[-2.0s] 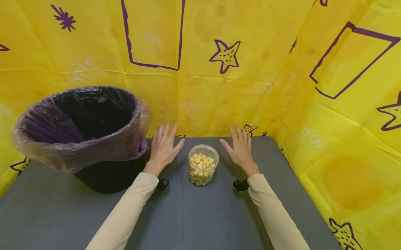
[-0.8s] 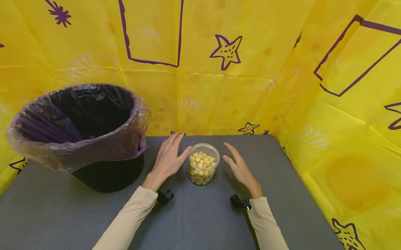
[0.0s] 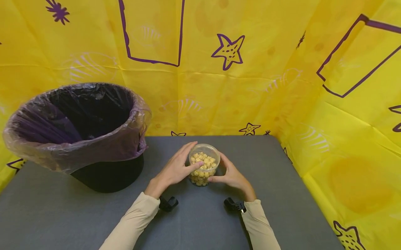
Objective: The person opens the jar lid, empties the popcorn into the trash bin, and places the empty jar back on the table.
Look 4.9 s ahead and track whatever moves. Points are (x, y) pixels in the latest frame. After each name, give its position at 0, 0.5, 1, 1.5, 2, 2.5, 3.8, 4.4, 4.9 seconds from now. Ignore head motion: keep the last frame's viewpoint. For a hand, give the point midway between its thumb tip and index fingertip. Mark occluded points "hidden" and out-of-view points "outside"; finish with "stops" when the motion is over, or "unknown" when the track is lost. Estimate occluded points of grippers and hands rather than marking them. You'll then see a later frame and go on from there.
left hand: (198, 152) (205, 159) (207, 159) (209, 160) (208, 161) (210, 160) (204, 157) stops

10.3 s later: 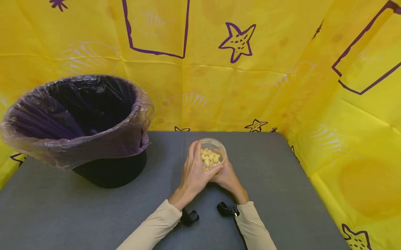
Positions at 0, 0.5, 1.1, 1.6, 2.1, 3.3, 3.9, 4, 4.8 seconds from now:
clear round jar lid: (212, 152) (210, 145) (191, 144) (188, 148) (179, 155) (177, 164) stops
left hand: (210, 153) (208, 146) (192, 145) (184, 146) (171, 146) (173, 145) (172, 138) (170, 138) unknown

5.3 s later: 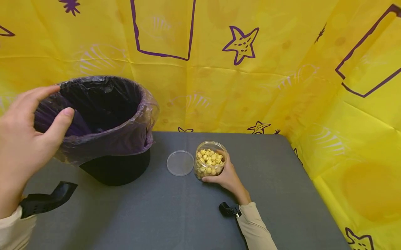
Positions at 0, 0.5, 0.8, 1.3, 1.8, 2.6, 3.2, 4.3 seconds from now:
clear plastic jar: (211, 161) (211, 161) (211, 161) (210, 160) (210, 158) (205, 137) (194, 114) (157, 81)
yellow popcorn: (209, 162) (209, 163) (209, 162) (209, 161) (210, 159) (205, 139) (195, 117) (162, 85)
left hand: (59, 95) (46, 98) (42, 99) (47, 104) (43, 107) stops

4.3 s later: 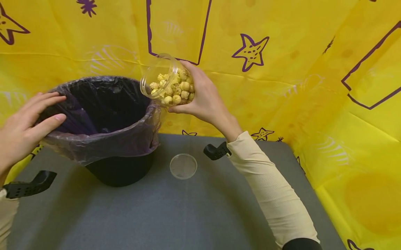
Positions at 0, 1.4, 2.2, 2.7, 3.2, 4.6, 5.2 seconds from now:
clear plastic jar: (169, 83) (150, 80) (142, 82) (139, 85) (136, 85) (132, 87) (130, 89)
yellow popcorn: (173, 87) (155, 85) (144, 86) (141, 88) (139, 89) (140, 98) (141, 99)
right hand: (170, 85) (150, 79) (145, 77) (141, 78) (140, 69) (133, 71) (128, 73)

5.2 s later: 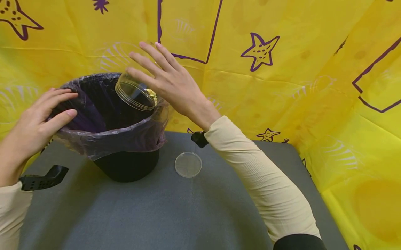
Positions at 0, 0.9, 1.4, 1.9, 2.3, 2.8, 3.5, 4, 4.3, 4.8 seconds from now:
clear plastic jar: (140, 85) (137, 86) (137, 85) (136, 81) (133, 83) (135, 82) (150, 84) (170, 86) (183, 92) (208, 110)
right hand: (139, 70) (135, 75) (131, 79) (131, 76) (127, 80) (130, 77) (151, 79) (173, 87) (187, 93) (213, 112)

